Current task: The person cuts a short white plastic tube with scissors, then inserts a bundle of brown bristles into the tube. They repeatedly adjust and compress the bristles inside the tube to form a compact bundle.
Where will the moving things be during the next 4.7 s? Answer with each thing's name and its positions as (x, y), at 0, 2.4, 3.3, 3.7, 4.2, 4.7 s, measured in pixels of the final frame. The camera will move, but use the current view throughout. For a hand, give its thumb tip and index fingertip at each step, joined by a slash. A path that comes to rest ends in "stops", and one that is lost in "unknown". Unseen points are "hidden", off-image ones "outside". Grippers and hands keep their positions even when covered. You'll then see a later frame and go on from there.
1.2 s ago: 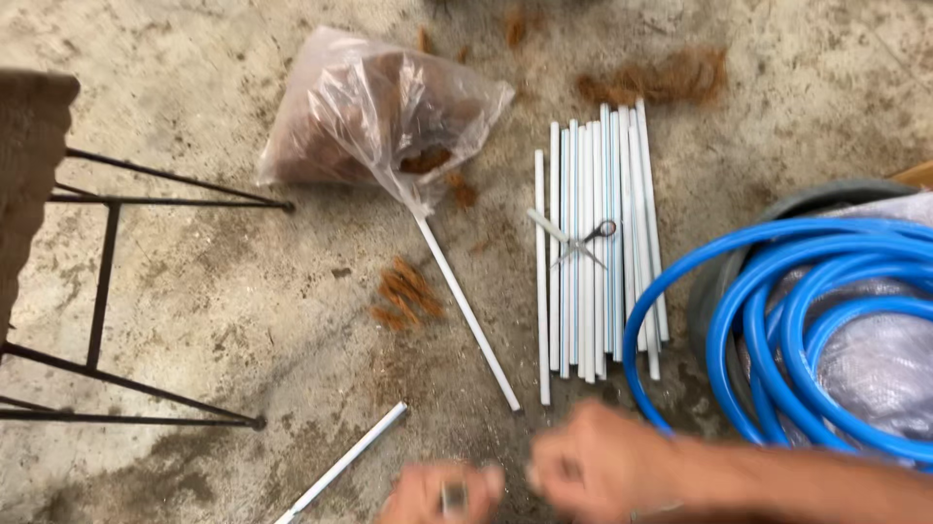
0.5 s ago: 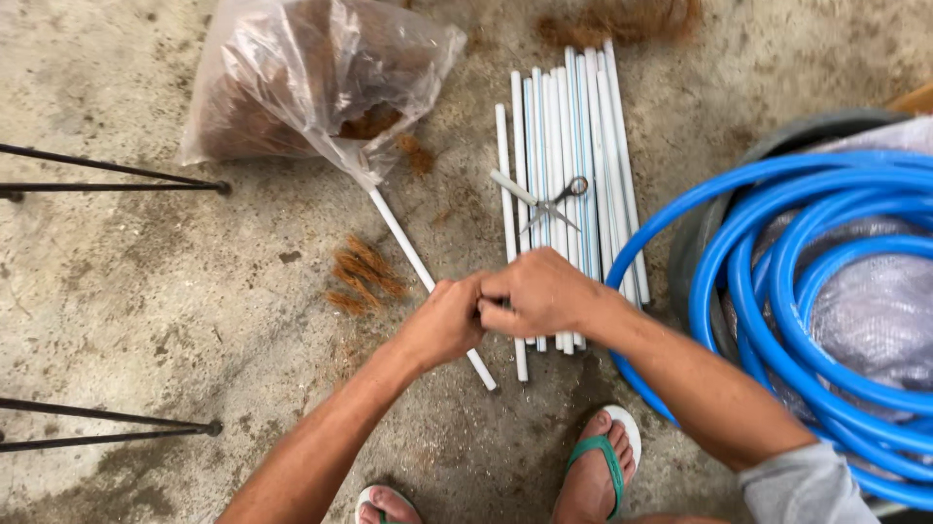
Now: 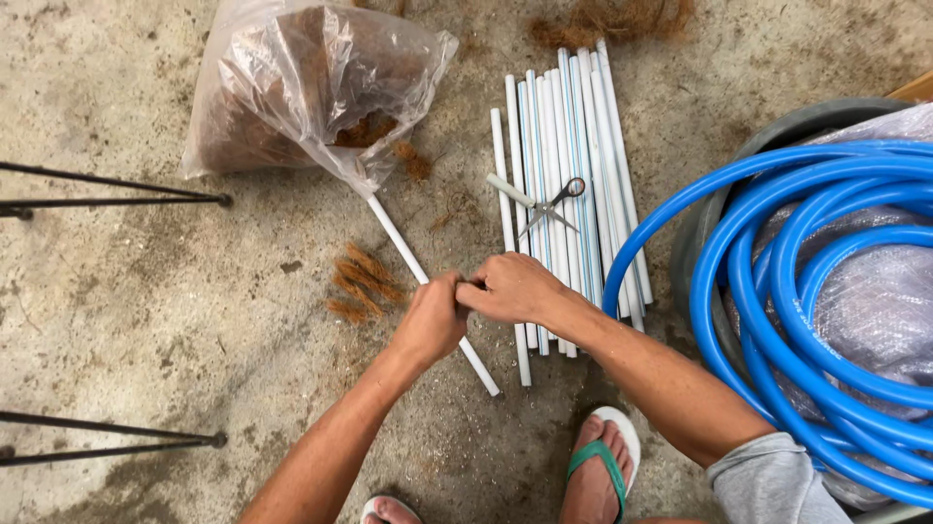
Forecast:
short grey tube with black tape band: hidden (359, 136) (381, 120) (408, 118) (413, 122) (421, 126)
scissors: (544, 207) (544, 207) (520, 208) (432, 136) (426, 134) (456, 152)
left hand: (461, 298)/(462, 297) (365, 128)/(345, 126) (390, 113)/(372, 100) (411, 112)/(393, 99) (419, 117)/(405, 111) (423, 116)/(407, 109)
right hand: (466, 292)/(497, 306) (437, 52)/(444, 48) (553, 222)/(538, 211) (473, 161)/(458, 151) (446, 182)/(443, 131) (459, 176)/(469, 157)

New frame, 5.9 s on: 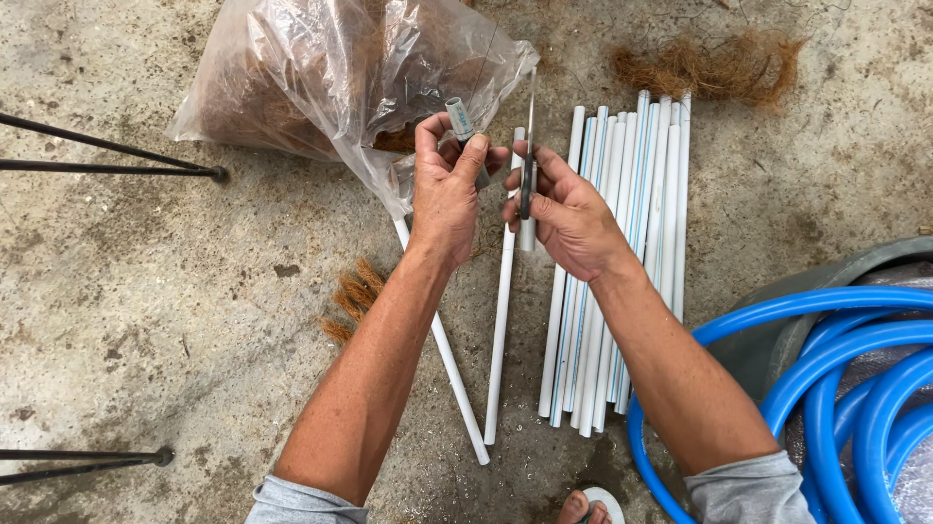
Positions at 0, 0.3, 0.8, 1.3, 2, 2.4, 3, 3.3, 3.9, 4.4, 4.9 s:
short grey tube with black tape band: (468, 141) (461, 136) (453, 141) (447, 173) (389, 365) (325, 499) outside outside outside (430, 463) (434, 390)
scissors: (528, 172) (531, 158) (496, 111) (543, 172) (559, 268) hidden hidden hidden hidden (553, 277) (553, 277)
left hand: (480, 138)/(461, 118) (474, 138)/(454, 116) (469, 141)/(454, 119) (459, 170)/(448, 151) (380, 384)/(396, 338) outside/(341, 452) outside outside outside (442, 502)/(409, 428) (300, 452)/(281, 420)
right hand: (528, 196)/(519, 149) (515, 195)/(512, 156) (492, 122)/(473, 116) (530, 202)/(535, 177) (587, 289)/(587, 283) (481, 373)/(477, 350) outside outside outside (438, 453)/(427, 403) (418, 385)/(427, 355)

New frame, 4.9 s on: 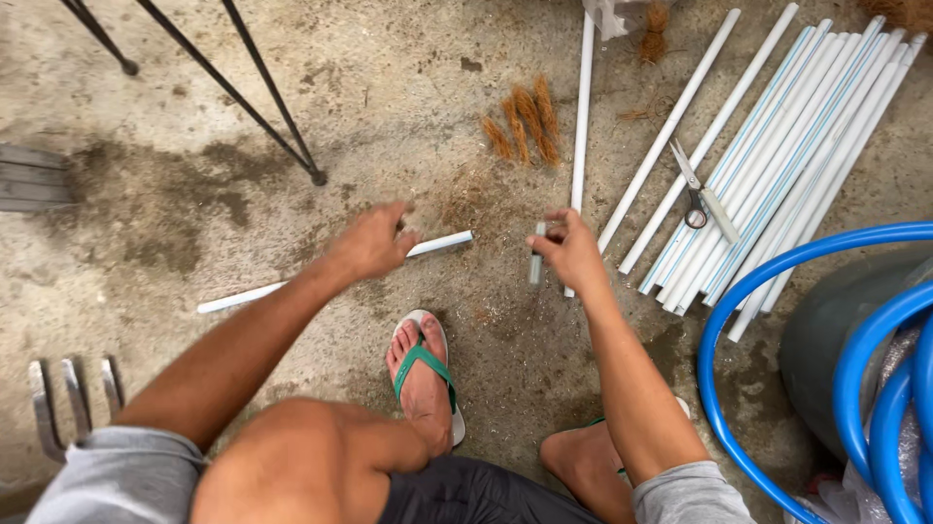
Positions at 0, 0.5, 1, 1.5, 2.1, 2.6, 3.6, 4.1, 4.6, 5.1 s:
long jointed white tube with blue stripe: (299, 285) (340, 276) (350, 284) (423, 229) (499, 168) (544, 165) (621, 192) (634, 237) (636, 246) (637, 262)
bundle of brown bristles: (547, 119) (547, 119) (545, 111) (568, 135) (676, 205) (852, 284) (827, 213) (719, 215) (697, 249) (656, 259)
left hand: (417, 241)/(407, 213) (410, 264)/(407, 243) (406, 261)/(414, 244) (426, 217)/(428, 197) (487, 201)/(501, 155) (568, 167)/(583, 133) (657, 242)/(667, 217) (629, 270)/(659, 254) (661, 273)/(664, 263) (694, 277)/(696, 255)
right hand: (528, 238)/(542, 219) (522, 206)/(534, 194) (527, 138)/(544, 128) (570, 127)/(573, 123) (697, 205)/(684, 173) (877, 312)/(889, 263) (843, 302)/(927, 226) (737, 288)/(764, 239) (710, 319)/(746, 285) (697, 332)/(736, 312)

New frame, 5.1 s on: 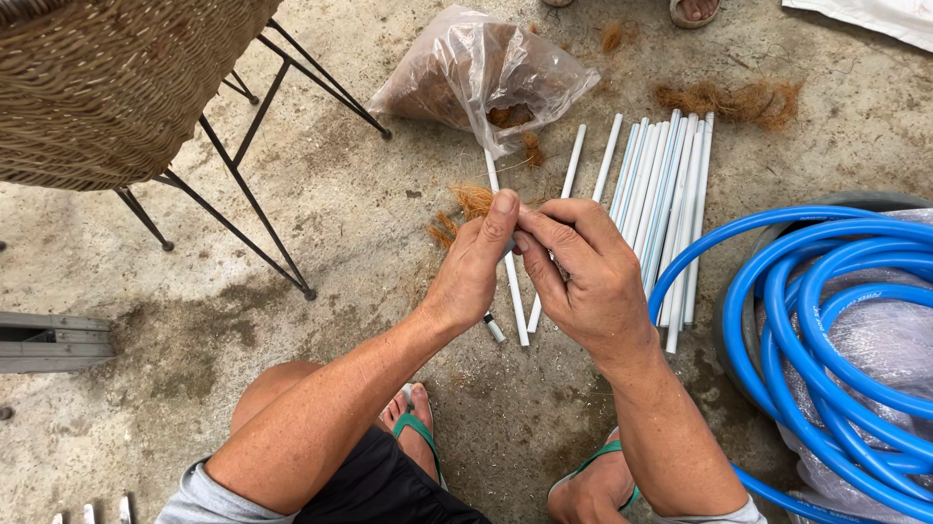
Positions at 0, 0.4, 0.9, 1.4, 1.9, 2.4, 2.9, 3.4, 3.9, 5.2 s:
long jointed white tube with blue stripe: (509, 246) (513, 241) (494, 244) (529, 219) (524, 230) (521, 210) (397, 205) (492, 208) (528, 276) (504, 277)
bundle of brown bristles: (478, 202) (479, 202) (512, 185) (571, 237) (545, 167) (608, 151) (670, 205) (733, 202) (557, 211) (554, 215)
left hand: (496, 203)/(540, 230) (501, 197)/(543, 236) (489, 181)/(420, 119) (519, 212)/(544, 169) (530, 254)/(527, 195) (522, 238)/(519, 236) (301, 176)/(305, 183) (358, 198)/(385, 219) (547, 292)/(539, 246) (531, 285)/(530, 246)
right hand: (516, 240)/(518, 211) (524, 234)/(524, 207) (527, 210)/(532, 191) (536, 208)/(541, 190) (564, 198)/(570, 179) (625, 187)/(642, 161) (678, 202)/(662, 202) (763, 200)/(741, 178) (547, 267)/(552, 234) (574, 258)/(589, 231)

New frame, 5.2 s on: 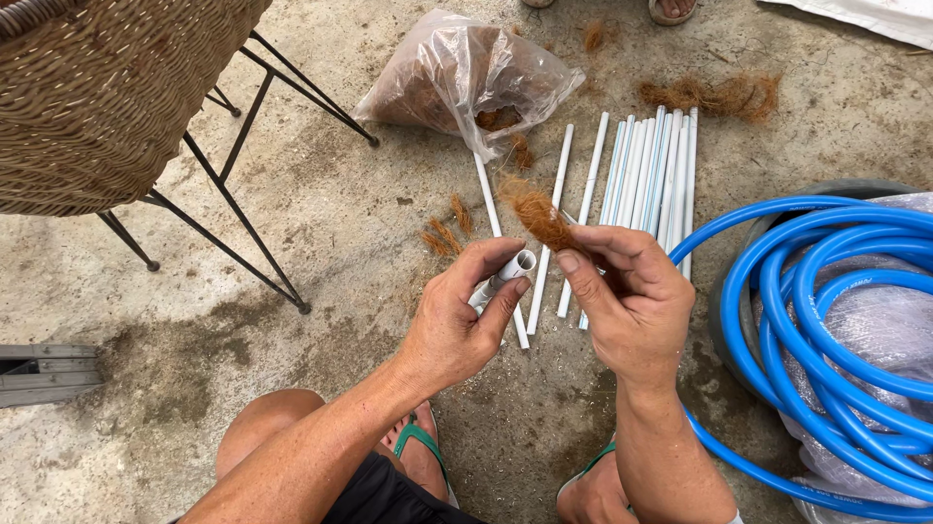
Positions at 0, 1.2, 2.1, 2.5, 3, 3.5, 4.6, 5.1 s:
long jointed white tube with blue stripe: (497, 282) (518, 268) (483, 252) (503, 230) (507, 226) (502, 223) (471, 267) (472, 269)
bundle of brown bristles: (544, 218) (499, 218) (480, 192) (498, 197) (521, 203) (509, 206) (500, 207) (500, 206)
left hand: (524, 288)/(521, 249) (523, 283)/(524, 217) (502, 255)/(505, 197) (507, 243)/(518, 203) (508, 245)/(518, 201) (505, 242)/(511, 196) (487, 228)/(482, 214) (489, 231)/(484, 215)
right hand: (566, 260)/(580, 232) (528, 274)/(529, 245) (512, 238)/(510, 217) (515, 238)/(511, 218) (518, 232)/(524, 214) (508, 234)/(512, 215) (513, 240)/(508, 216) (508, 243)/(512, 220)

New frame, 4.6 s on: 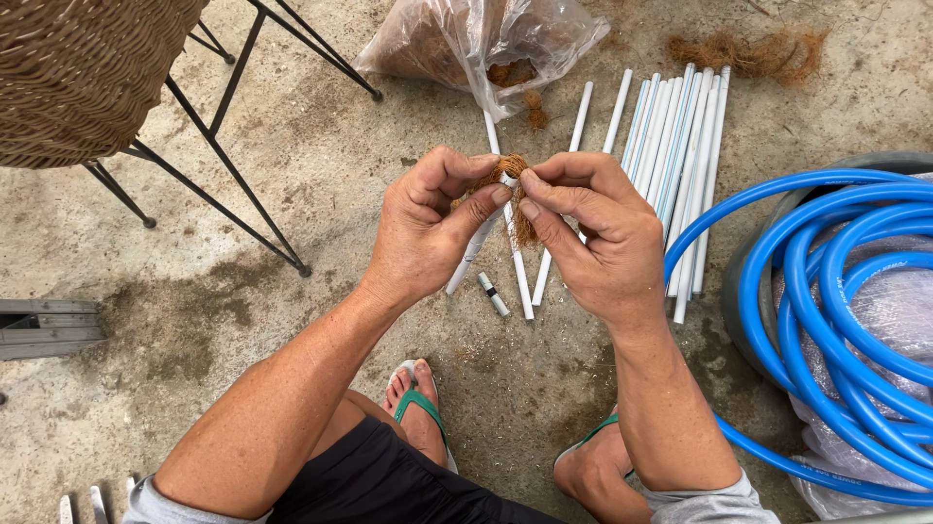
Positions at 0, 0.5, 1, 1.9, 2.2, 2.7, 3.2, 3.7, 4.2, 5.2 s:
long jointed white tube with blue stripe: (480, 237) (480, 239) (480, 241) (480, 240) (483, 238) (493, 231) (498, 234) (525, 222) (516, 249) (536, 246)
bundle of brown bristles: (513, 172) (513, 171) (513, 176) (505, 181) (507, 182) (512, 186) (520, 190) (533, 199) (561, 220) (567, 229)
left hand: (498, 195)/(493, 179) (500, 199)/(496, 181) (502, 203)/(496, 188) (492, 204)/(478, 189) (491, 205)/(484, 191) (487, 201)/(491, 194) (498, 213)/(500, 202) (518, 230)/(511, 222) (545, 268)/(530, 230) (520, 243)/(548, 223)
right hand: (526, 209)/(522, 183) (520, 213)/(525, 187) (520, 208)/(527, 194) (522, 210)/(528, 190) (520, 210)/(527, 195) (521, 217)/(529, 205) (527, 219)/(535, 206) (533, 234)/(547, 206) (561, 244)/(561, 210) (570, 252)/(569, 211)

